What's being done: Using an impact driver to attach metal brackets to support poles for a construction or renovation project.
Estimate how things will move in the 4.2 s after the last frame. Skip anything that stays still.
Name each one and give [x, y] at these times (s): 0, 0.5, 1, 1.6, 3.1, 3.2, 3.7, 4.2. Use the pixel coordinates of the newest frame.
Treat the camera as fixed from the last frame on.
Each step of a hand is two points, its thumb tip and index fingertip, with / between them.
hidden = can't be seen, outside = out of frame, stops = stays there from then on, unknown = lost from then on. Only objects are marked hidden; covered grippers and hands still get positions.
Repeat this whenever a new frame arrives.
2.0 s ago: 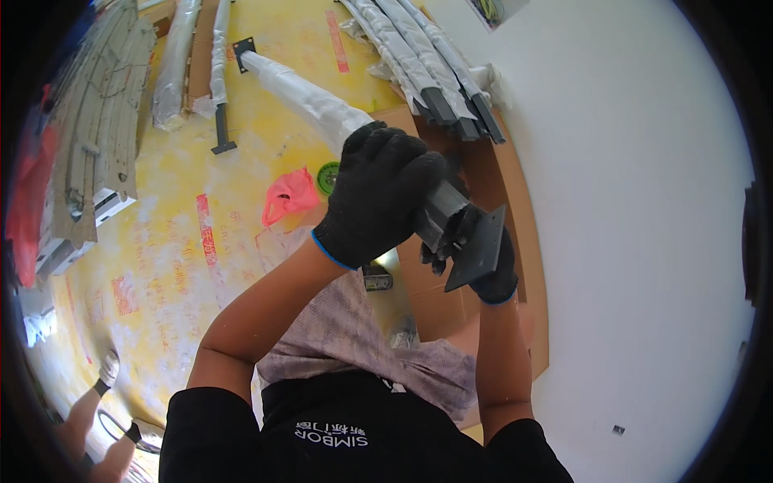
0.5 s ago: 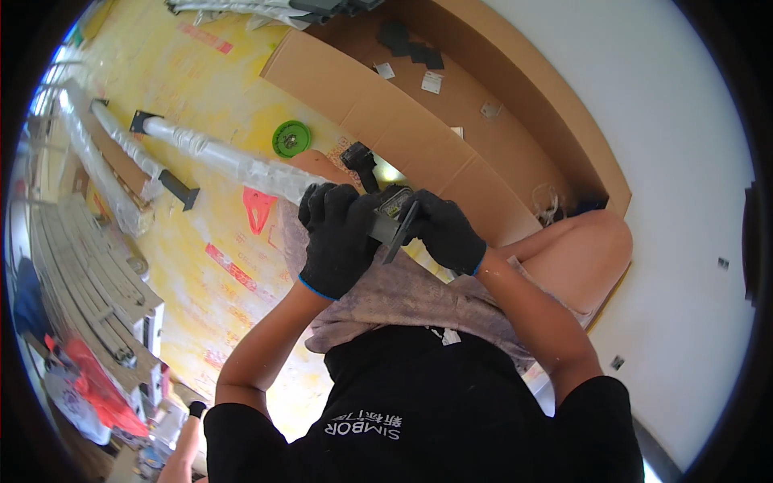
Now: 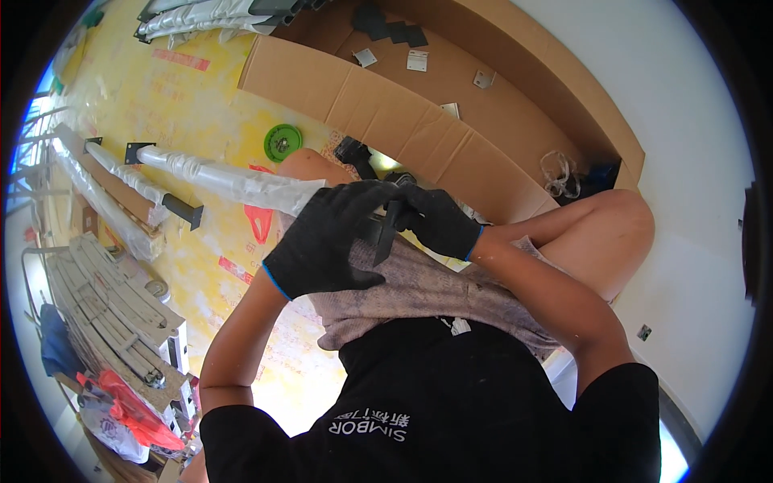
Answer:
plastic-wrapped metal pole: [242, 185] [255, 181] [266, 173] [256, 182] [268, 177] stops
cordless impact driver: [355, 156] [355, 156] [358, 155] [444, 194] [493, 234] [493, 234] [491, 243] [487, 244]
right hand: [399, 218]/[387, 199] [401, 216]/[401, 201] [353, 172]/[366, 146] [435, 220]/[419, 193] [483, 241]/[469, 243] [483, 244]/[470, 245] [478, 258]/[471, 255] [477, 255]/[469, 243]

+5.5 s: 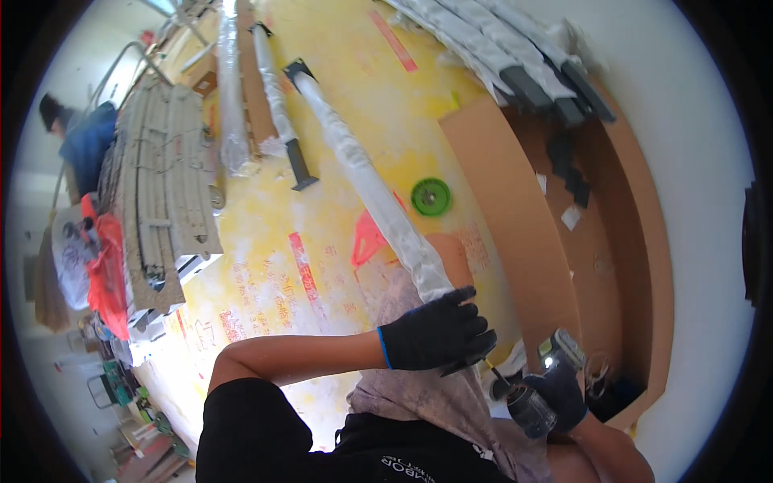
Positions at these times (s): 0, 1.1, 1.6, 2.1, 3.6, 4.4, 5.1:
plastic-wrapped metal pole: [380, 205] [313, 214] [295, 206] [264, 251] [280, 201] [251, 134] [244, 149]
dark metal bracket plate: [465, 360] [352, 382] [333, 387] [307, 396] [389, 387] [450, 234] [401, 220]
cordless impact driver: [534, 401] [477, 275] [457, 235] [429, 282] [404, 296] stops
small silver screw: hidden hidden hidden hidden [367, 388] [408, 331] [452, 262]
left hand: [469, 348]/[486, 338] [276, 378]/[211, 289] [298, 313]/[186, 277] [253, 340]/[164, 308] [373, 313]/[276, 316] [403, 201]/[344, 137] [469, 266]/[368, 118]
right hand: [528, 395]/[523, 388] [471, 295]/[472, 276] [444, 256]/[452, 233] [430, 260]/[419, 261] [420, 197]/[420, 192] [505, 230]/[504, 222] [340, 60]/[335, 23]

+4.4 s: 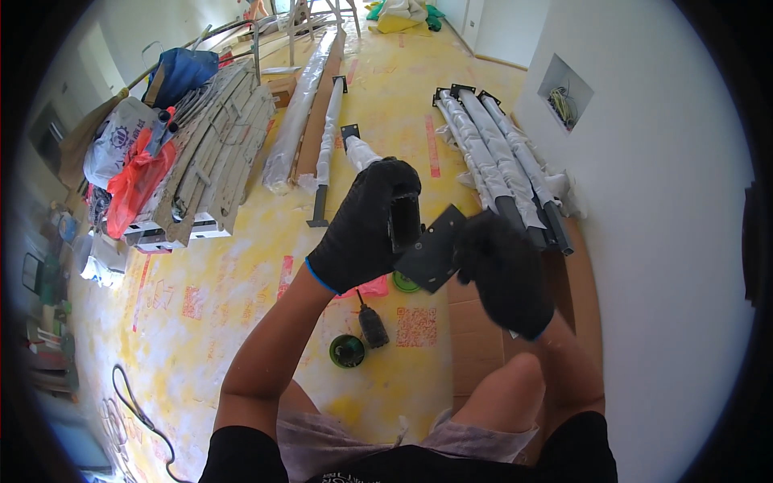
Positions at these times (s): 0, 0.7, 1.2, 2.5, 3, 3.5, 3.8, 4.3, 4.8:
plastic-wrapped metal pole: [366, 158] [365, 162] [364, 160] [365, 158] [364, 163] [366, 168] [365, 169] [371, 169] [387, 169]
dark metal bracket plate: [435, 249] [422, 220] [416, 231] [414, 240] [419, 242] [439, 248] [439, 247] [458, 256] [458, 250]
small silver screw: [405, 272] [436, 247] [432, 252] hidden hidden hidden hidden hidden hidden
small silver screw: hidden hidden hidden [424, 216] [439, 219] [454, 221] [456, 223] hidden hidden
left hand: [415, 231]/[410, 182] [436, 279]/[427, 177] [437, 268]/[422, 195] [430, 277]/[443, 220] [443, 274]/[446, 212] [457, 273]/[460, 210] [456, 270]/[457, 207] [469, 269]/[470, 220] [470, 265]/[473, 217]
right hand: [463, 256]/[463, 249] [434, 154]/[440, 144] [454, 161]/[459, 160] [431, 223]/[433, 209] [436, 228]/[436, 215] [453, 225]/[456, 215] [456, 223]/[462, 218] [477, 227]/[482, 228] [481, 223]/[488, 221]

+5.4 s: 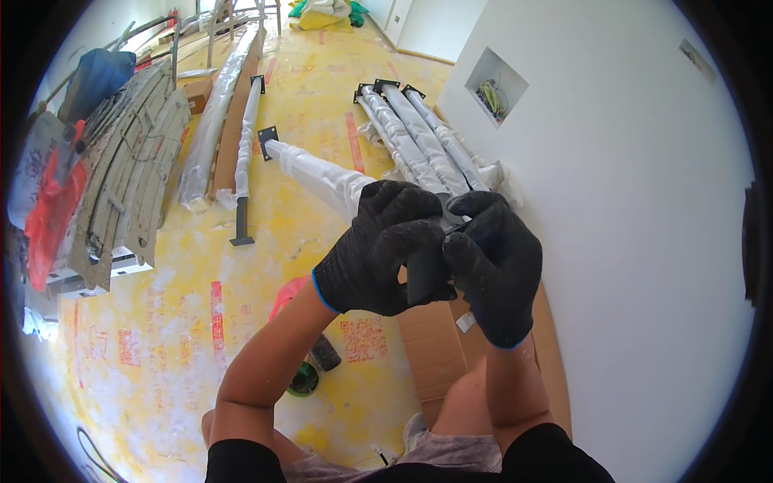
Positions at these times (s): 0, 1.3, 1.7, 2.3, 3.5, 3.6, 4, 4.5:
plastic-wrapped metal pole: [335, 184] [331, 177] [324, 183] [331, 160] [303, 196] stops
dark metal bracket plate: [429, 270] [421, 258] [419, 229] [420, 232] [386, 297] [385, 298] [388, 303] [396, 301]
cordless impact driver: [324, 353] [324, 353] [324, 353] [330, 348] [519, 432] [516, 430] [513, 425] [519, 438]
small silver screw: hidden [438, 232] [431, 198] [423, 212] [387, 285] [389, 287] [393, 289] [397, 292]
left hand: [441, 286]/[450, 226] [437, 283]/[437, 216] [426, 266]/[415, 170] [428, 279]/[416, 198] [395, 327]/[385, 271] [395, 328]/[385, 272] [397, 330]/[396, 280] [400, 327]/[400, 280]
right hand: [444, 243]/[469, 237] [446, 239]/[442, 203] [353, 280]/[352, 268] [319, 346]/[310, 335] [465, 464]/[493, 402] [444, 466]/[477, 407] [451, 465]/[467, 414] [453, 473]/[472, 405]

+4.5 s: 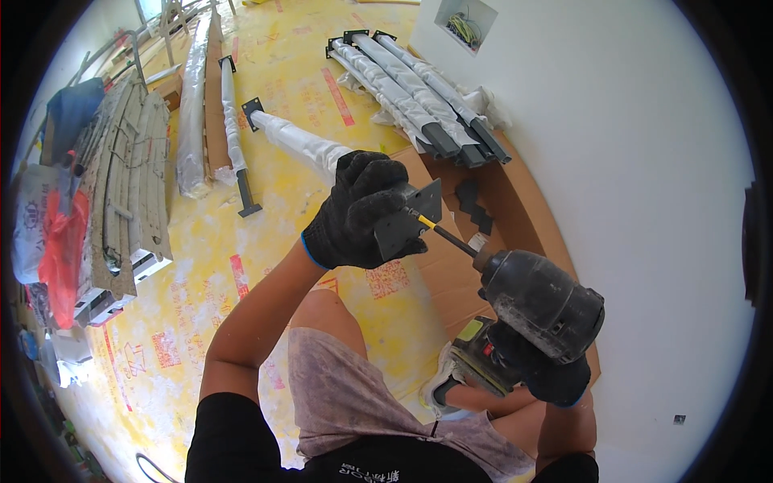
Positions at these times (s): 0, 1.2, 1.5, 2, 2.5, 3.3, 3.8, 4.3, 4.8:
plastic-wrapped metal pole: [308, 147] [320, 149] [325, 156] [322, 162] [317, 163] [312, 160] [318, 167] stops
dark metal bracket plate: [408, 220] [420, 221] [422, 236] [416, 244] [413, 244] [397, 233] [402, 244] stops
cordless impact driver: [537, 310] [539, 300] [526, 312] [513, 325] [500, 332] [500, 335] [498, 339] [493, 343] [492, 345]
small silver screw: [407, 210] [417, 210] [420, 223] [413, 236] [409, 237] [392, 222] [397, 235] stops
left hand: [416, 245]/[408, 196] [430, 243]/[421, 195] [422, 231]/[428, 196] [420, 236]/[418, 209] [417, 238]/[416, 210] [403, 228]/[402, 197] [406, 234]/[407, 209] [407, 235]/[407, 213] [407, 235]/[406, 216]
right hand: [490, 369]/[494, 303] [506, 344]/[501, 302] [499, 353]/[488, 311] [479, 370]/[482, 316] [477, 355]/[473, 320] [472, 371]/[474, 331] [465, 375]/[467, 334] [461, 378]/[465, 336] [465, 371]/[472, 329]

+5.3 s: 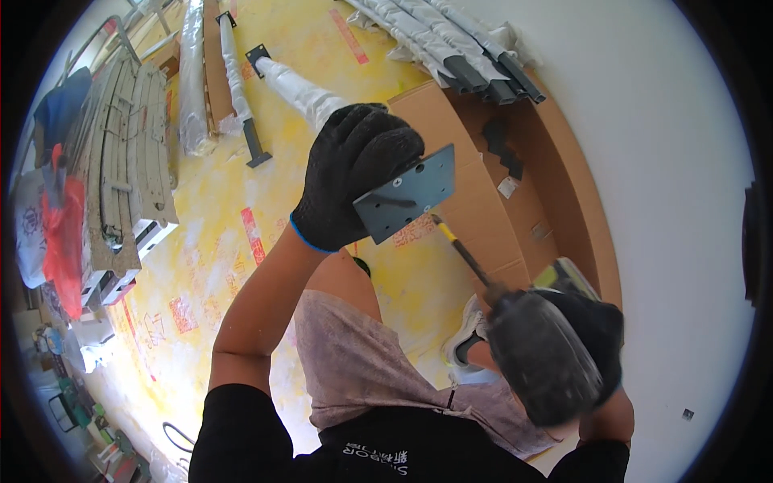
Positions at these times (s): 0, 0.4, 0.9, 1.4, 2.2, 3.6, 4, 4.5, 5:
plastic-wrapped metal pole: [312, 101] [248, 72] [273, 70] [250, 112] [314, 124] [310, 63] [325, 52] [341, 55] [350, 61]
dark metal bracket plate: [406, 193] [287, 134] [249, 150] [229, 200] [397, 244] [380, 167] [414, 145] [443, 144] [458, 151]
cordless impact driver: [543, 353] [501, 255] [413, 239] [421, 236] stops
small silver screw: [428, 209] [326, 153] [287, 167] [261, 206] hidden [407, 183] [436, 161] hidden hidden
small silver screw: [397, 182] [246, 122] [191, 153] [185, 212] hidden [355, 154] [394, 131] [433, 128] [456, 135]
left hand: [417, 185]/[412, 141] [316, 137]/[299, 91] [297, 160]/[287, 119] [280, 167]/[272, 144] [408, 210]/[393, 189] [398, 152]/[371, 100] [433, 141]/[410, 86] [468, 134]/[441, 86] [477, 136]/[461, 97]
right hand: [496, 348]/[520, 308] [457, 249]/[465, 219] [383, 248]/[394, 227] [415, 217]/[409, 205] [372, 170]/[378, 164] [362, 167]/[369, 168] [467, 104]/[464, 96] [478, 123]/[482, 108] [488, 124]/[493, 120]

